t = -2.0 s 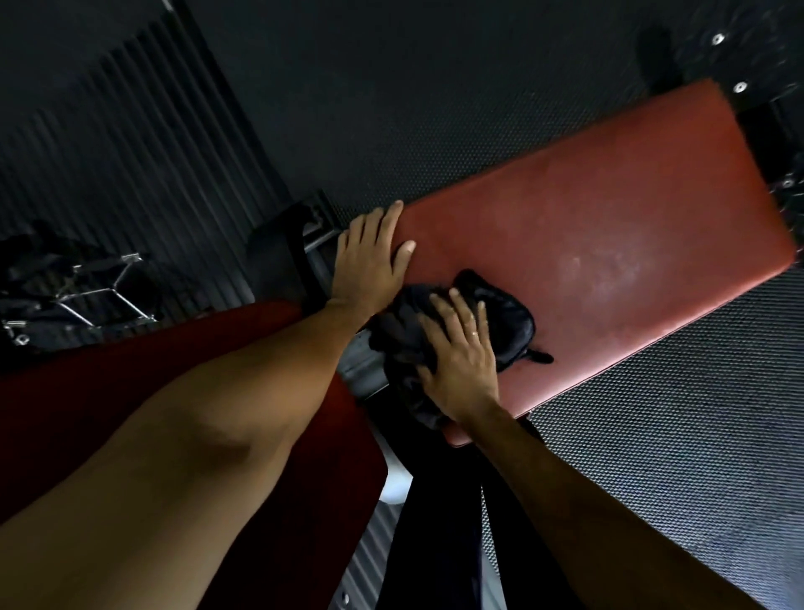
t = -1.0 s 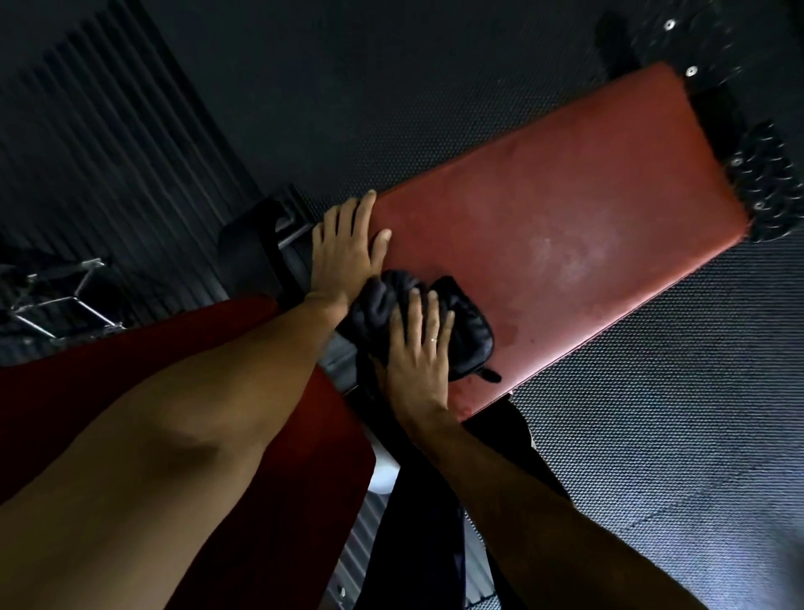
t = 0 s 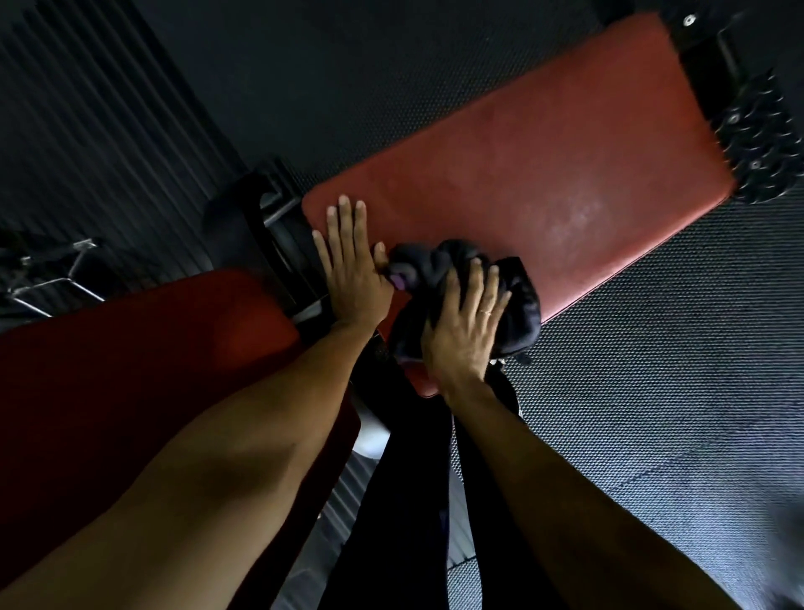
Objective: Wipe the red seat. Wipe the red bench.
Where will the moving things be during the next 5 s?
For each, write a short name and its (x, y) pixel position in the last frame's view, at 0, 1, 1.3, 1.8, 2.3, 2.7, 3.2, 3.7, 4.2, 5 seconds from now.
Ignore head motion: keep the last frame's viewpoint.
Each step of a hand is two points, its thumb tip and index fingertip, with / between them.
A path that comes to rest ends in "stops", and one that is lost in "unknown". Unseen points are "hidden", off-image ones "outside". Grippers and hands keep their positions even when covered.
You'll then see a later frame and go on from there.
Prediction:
dark gray cloth: (462, 299) (472, 300) (454, 346) (475, 325) (482, 306) (444, 292) (451, 312) (608, 330) outside outside
left hand: (373, 241)/(353, 208) (367, 273)/(330, 265) (386, 306)/(346, 291) (398, 326)/(362, 313) (396, 328)/(360, 315) (395, 330)/(360, 317) (404, 340)/(389, 328) (450, 360)/(439, 319) (773, 376)/(736, 301) outside
right hand: (433, 314)/(457, 271) (440, 314)/(471, 277) (447, 376)/(460, 331) (462, 360)/(506, 350) (463, 349)/(496, 312) (433, 311)/(432, 259) (466, 346)/(438, 296) (608, 350)/(604, 269) outside outside

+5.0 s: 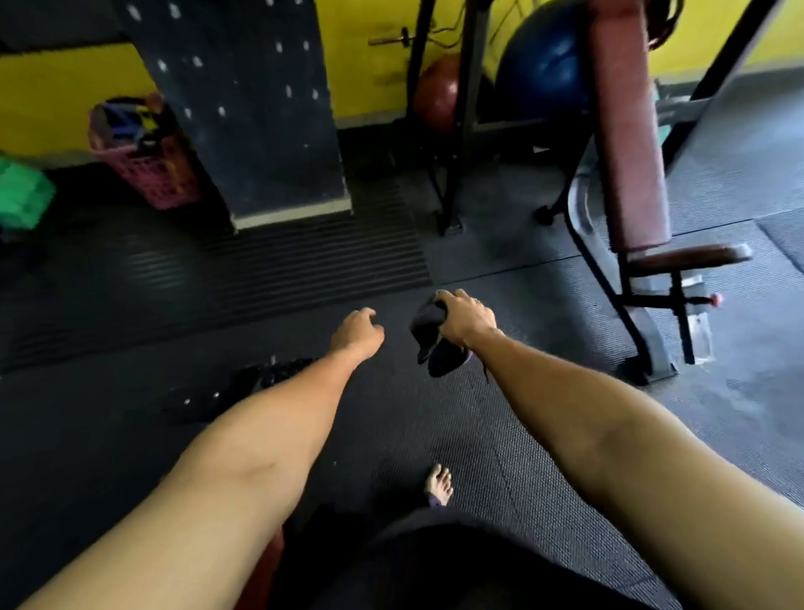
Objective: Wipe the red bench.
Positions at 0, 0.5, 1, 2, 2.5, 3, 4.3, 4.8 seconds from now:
dark gray cloth: (440, 337) (526, 250) (587, 156) (637, 39) (634, 27) (630, 9) outside outside
left hand: (376, 324)/(372, 311) (476, 214)/(475, 206) (532, 127)/(532, 123) (594, 35)/(592, 36) (594, 32)/(587, 33) (597, 14)/(589, 3) (599, 4)/outside (595, 3)/outside
right hand: (444, 326)/(436, 301) (534, 237)/(532, 217) (593, 146)/(598, 129) (643, 31)/(647, 19) (641, 19)/(641, 10) (639, 0)/outside outside outside

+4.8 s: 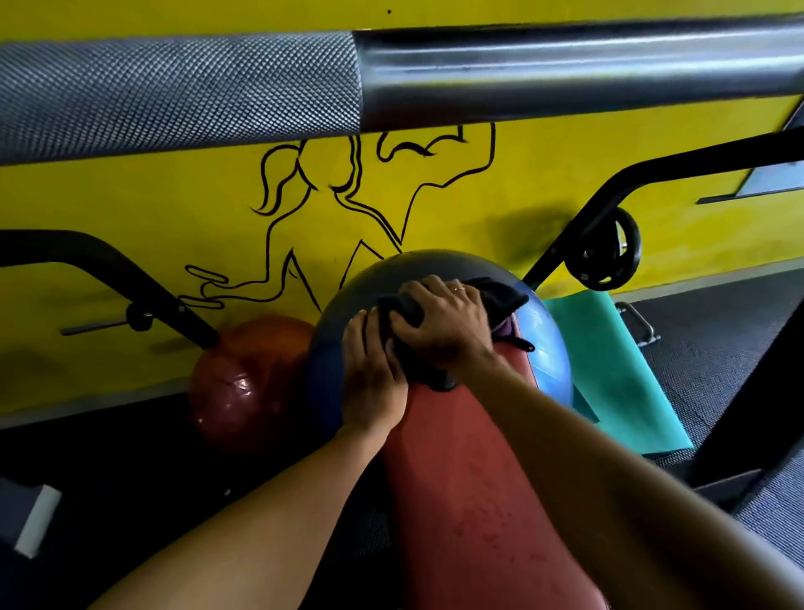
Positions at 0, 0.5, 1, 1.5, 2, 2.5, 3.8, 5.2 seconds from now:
dark gray cloth: (459, 325) (480, 348) (505, 394) (519, 401) (525, 391) (527, 401) (513, 552) (461, 502)
left hand: (387, 340)/(373, 316) (390, 337)/(374, 308) (389, 342)/(374, 315) (479, 358)/(501, 327) (494, 363)/(516, 328) (497, 363)/(517, 332) (452, 410)/(488, 378) (458, 406)/(487, 377)
right hand: (394, 312)/(406, 293) (431, 377)/(440, 337) (445, 422)/(457, 381) (499, 405)/(532, 377) (505, 378)/(532, 362) (516, 371)/(542, 374) (434, 524)/(480, 504) (373, 460)/(435, 443)

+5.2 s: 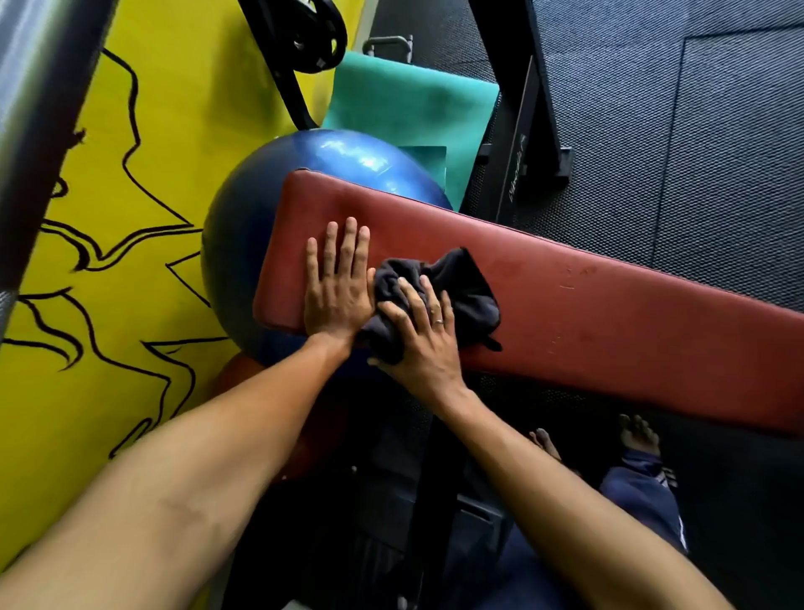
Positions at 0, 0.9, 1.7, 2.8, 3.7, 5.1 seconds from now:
dark gray cloth: (435, 302) (572, 298) (543, 252) (555, 267) (606, 328) (600, 361)
left hand: (367, 267)/(357, 230) (458, 248)/(461, 218) (485, 238)/(476, 217) (484, 241)/(478, 218) (484, 242)/(478, 219) (594, 276)/(580, 261)
right hand: (375, 354)/(386, 300) (516, 289)/(540, 259) (499, 243)/(509, 229) (499, 261)/(524, 249) (565, 286)/(591, 282) (557, 337)/(587, 341)

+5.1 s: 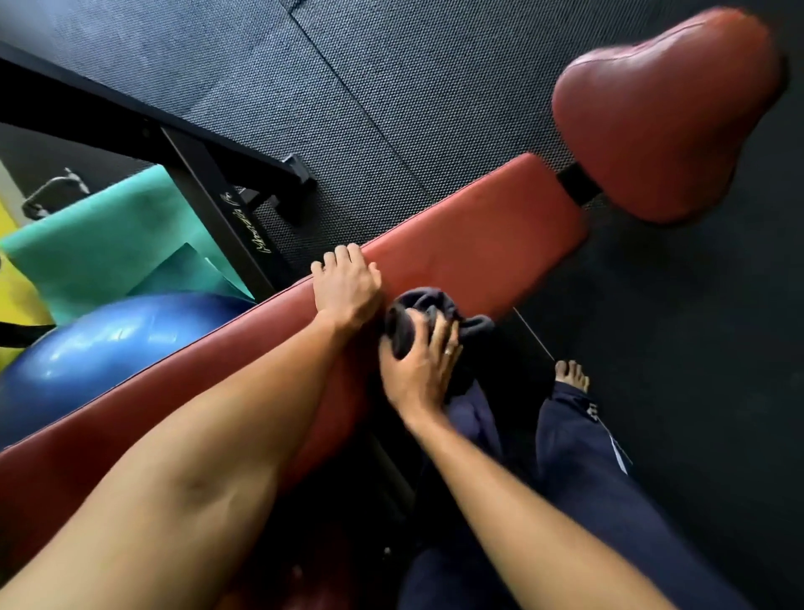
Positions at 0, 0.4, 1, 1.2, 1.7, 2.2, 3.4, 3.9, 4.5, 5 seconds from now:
dark gray cloth: (433, 327) (481, 315) (483, 285) (446, 275) (427, 250) (422, 243) (437, 246) (438, 256) (474, 230) (481, 196)
left hand: (370, 268)/(352, 263) (377, 260)/(355, 250) (377, 255)/(358, 254) (375, 256)/(357, 253) (370, 260)/(359, 256) (357, 257)/(349, 257) (358, 260)/(350, 258) (360, 260)/(349, 262) (424, 222)/(414, 228) (451, 214)/(432, 207)
right hand: (388, 343)/(414, 320) (471, 294)/(501, 294) (436, 269)/(457, 250) (404, 299)/(407, 267) (386, 267)/(387, 239) (365, 243)/(377, 232) (400, 240)/(417, 223) (404, 256)/(418, 234) (448, 237)/(449, 219) (441, 194)/(451, 192)

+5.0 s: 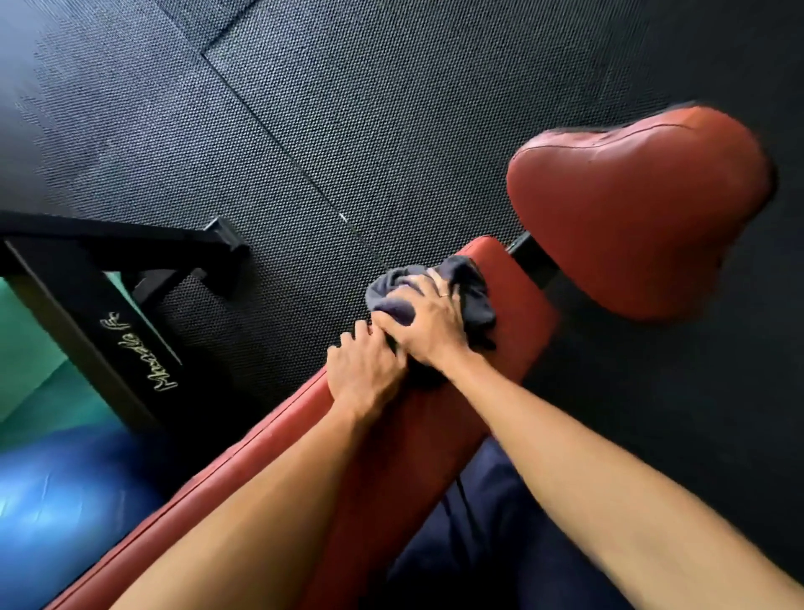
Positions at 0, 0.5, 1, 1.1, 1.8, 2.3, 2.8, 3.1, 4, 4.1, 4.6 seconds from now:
dark gray cloth: (433, 304) (441, 302) (464, 337) (490, 324) (512, 328) (534, 321) (528, 317) (500, 264) (504, 266) (516, 272) (520, 250)
left hand: (399, 337)/(375, 322) (399, 334)/(375, 320) (398, 335)/(374, 319) (398, 334)/(375, 320) (431, 311)/(408, 303) (466, 277)/(439, 275) (465, 276)/(441, 268) (463, 270)/(442, 267) (461, 271)/(438, 265) (462, 271)/(439, 265) (460, 273)/(438, 275)
right hand: (385, 311)/(398, 296) (404, 310)/(413, 293) (440, 331)/(453, 315) (459, 315)/(476, 306) (475, 312)/(502, 306) (519, 312)/(549, 312) (515, 304)/(540, 302) (466, 243)/(480, 238) (491, 259)/(500, 251) (501, 271)/(511, 261) (524, 269)/(515, 246)

